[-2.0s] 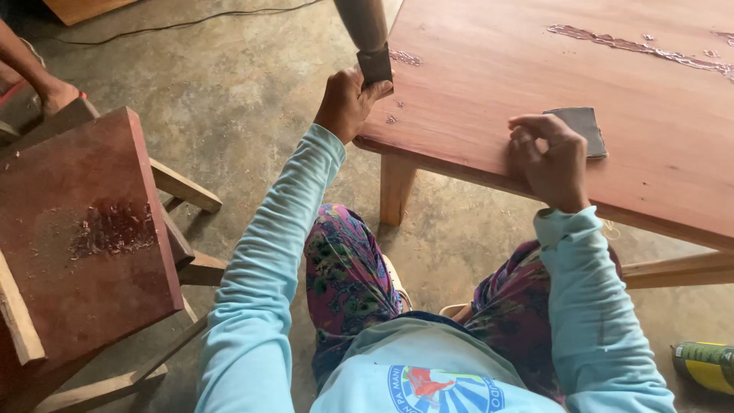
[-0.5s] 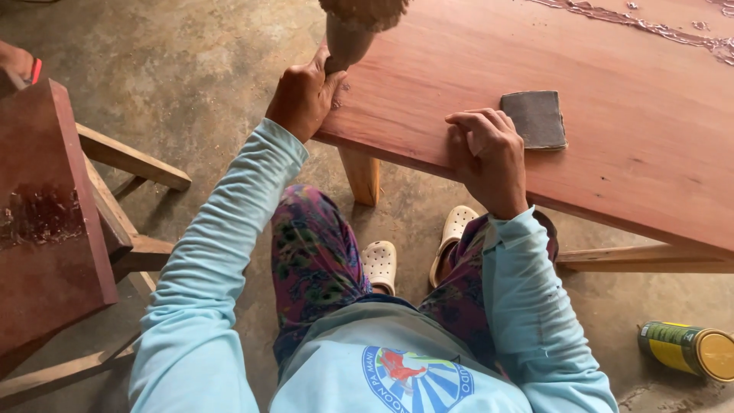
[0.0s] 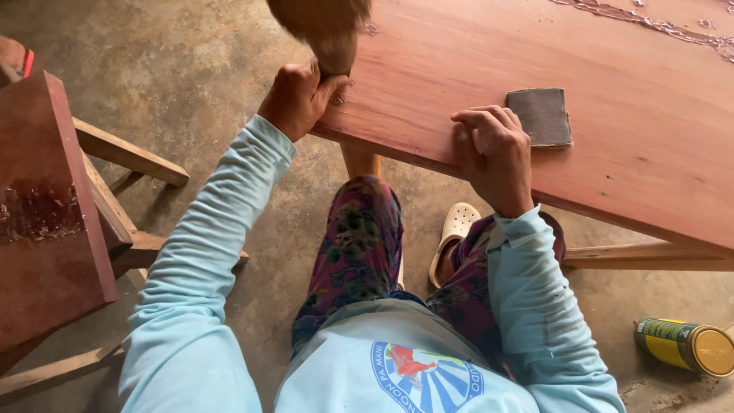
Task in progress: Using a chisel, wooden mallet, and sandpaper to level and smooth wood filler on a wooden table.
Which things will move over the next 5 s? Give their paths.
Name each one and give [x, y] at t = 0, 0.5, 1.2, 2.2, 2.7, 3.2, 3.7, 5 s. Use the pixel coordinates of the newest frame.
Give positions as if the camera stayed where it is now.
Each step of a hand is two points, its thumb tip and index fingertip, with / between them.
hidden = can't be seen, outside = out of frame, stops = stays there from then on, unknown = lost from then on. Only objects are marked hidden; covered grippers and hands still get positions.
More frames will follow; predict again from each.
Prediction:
wooden-handled chisel: [329, 31] [334, 23] [328, 30] [316, 66] [319, 35] [289, 44] [298, 74] [297, 67]
left hand: [345, 80]/[331, 72] [343, 72]/[331, 58] [351, 78]/[338, 73] [349, 78]/[357, 48] [347, 80]/[350, 64] [347, 86]/[347, 79] [348, 86]/[350, 82] [343, 90]/[340, 62]

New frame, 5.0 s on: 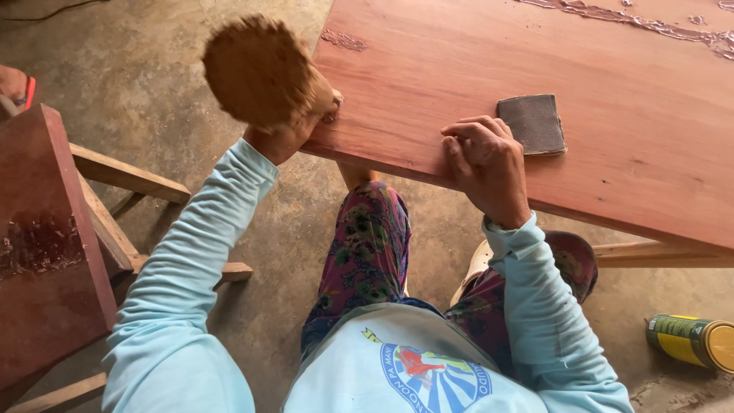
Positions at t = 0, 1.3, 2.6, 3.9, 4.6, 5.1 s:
wooden-handled chisel: [284, 87] [285, 55] [278, 85] [213, 31] [351, 33] [200, 6]
left hand: [331, 106]/[327, 79] [331, 100]/[327, 90] [333, 99]/[339, 92] [328, 87]/[330, 78] [441, 129]/[440, 126] [314, 69]/[313, 68]
right hand: [450, 139]/[448, 132] [450, 140]/[448, 133] [450, 139]/[450, 133] [453, 141]/[451, 134] [443, 155]/[451, 135] [444, 171]/[460, 168]

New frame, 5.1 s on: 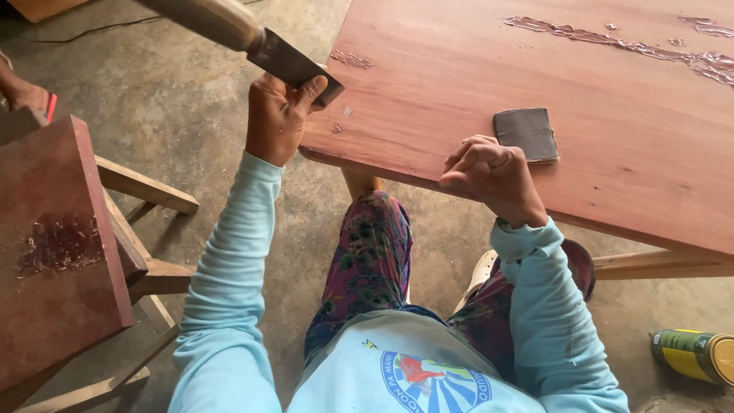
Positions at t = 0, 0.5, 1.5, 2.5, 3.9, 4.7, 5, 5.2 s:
wooden-handled chisel: [222, 21] [298, 33] [311, 57] [311, 110] [299, 94] [307, 108] [296, 114] [306, 96]
left hand: [323, 78]/[322, 78] [344, 91]/[338, 83] [343, 96]/[337, 90] [332, 104]/[336, 81] [350, 97]/[346, 94] [347, 105]/[330, 101] [345, 102]/[334, 98] [343, 101]/[337, 96]
right hand: [444, 174]/[458, 171] [430, 213]/[434, 198] [431, 198]/[428, 192] [434, 196]/[432, 190] [436, 198]/[435, 194] stops

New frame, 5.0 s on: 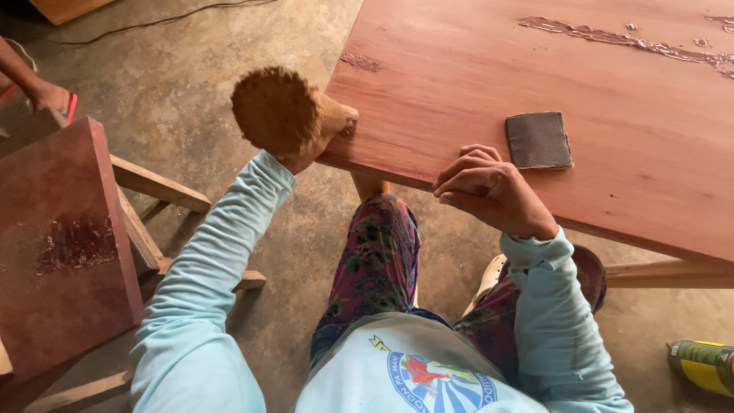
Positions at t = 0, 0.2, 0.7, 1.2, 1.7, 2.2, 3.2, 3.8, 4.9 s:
wooden-handled chisel: [303, 114] [312, 96] [233, 99] [238, 150] [236, 154] [232, 153] [234, 155] [228, 151] [259, 68]
left hand: [351, 102]/[341, 98] [350, 101]/[344, 96] [330, 107]/[331, 98] [326, 116]/[327, 105] [323, 117]/[323, 105] [322, 115]/[323, 104] [323, 116]/[322, 104] [324, 114]/[322, 101] [336, 116]/[335, 110]
right hand: [440, 200]/[441, 197] [441, 199]/[441, 196] [432, 190]/[428, 175] [371, 163]/[374, 120] [375, 162]/[369, 129] [359, 147]/[357, 111] [352, 157]/[361, 114] [348, 162]/[358, 119] [383, 200]/[391, 160]

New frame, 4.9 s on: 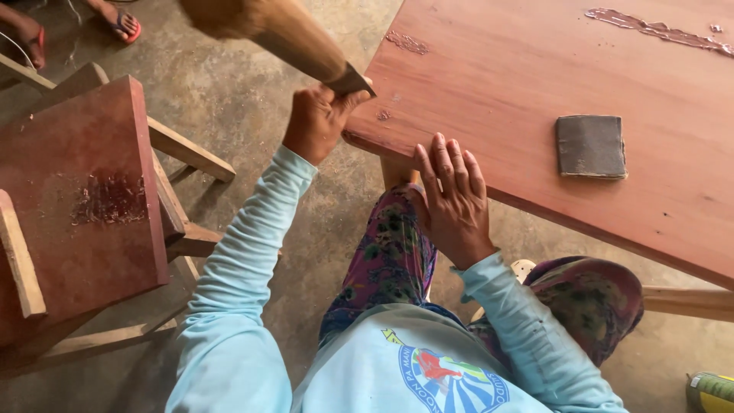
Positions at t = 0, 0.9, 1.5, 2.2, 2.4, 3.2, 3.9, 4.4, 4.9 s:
wooden-handled chisel: [292, 38] [344, 98] [335, 92] [329, 130] [330, 158] [315, 151] [302, 109] [306, 131] [321, 116]
left hand: [366, 95]/[366, 89] [369, 110]/[371, 79] [361, 111]/[354, 76] [361, 129]/[372, 108] [356, 131]/[368, 112] [351, 120]/[364, 105] [357, 115]/[368, 101] [360, 113]/[364, 99] [368, 114]/[377, 102]

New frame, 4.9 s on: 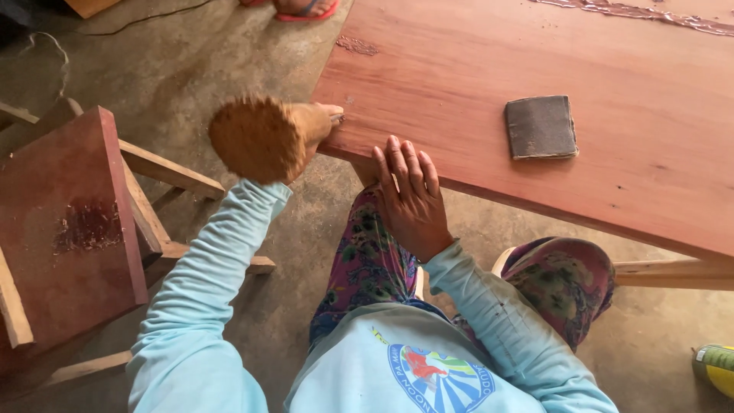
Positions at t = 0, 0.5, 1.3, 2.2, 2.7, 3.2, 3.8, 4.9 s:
wooden-handled chisel: [284, 131] [284, 129] [291, 158] [279, 180] [286, 160] [256, 144] [214, 123] [132, 88]
left hand: [331, 124]/[338, 112] [334, 137]/[347, 123] [322, 138]/[334, 123] [317, 148]/[327, 125] [321, 144]/[333, 130] [318, 136]/[331, 126] [338, 154]/[341, 144] [289, 116]/[292, 106]
right hand: [377, 189]/[380, 148] [377, 188]/[379, 150] [375, 188]/[379, 148] [374, 189]/[378, 147] [375, 186]/[378, 147] [374, 186]/[378, 146] [366, 185]/[388, 139] [457, 237]/[474, 244]

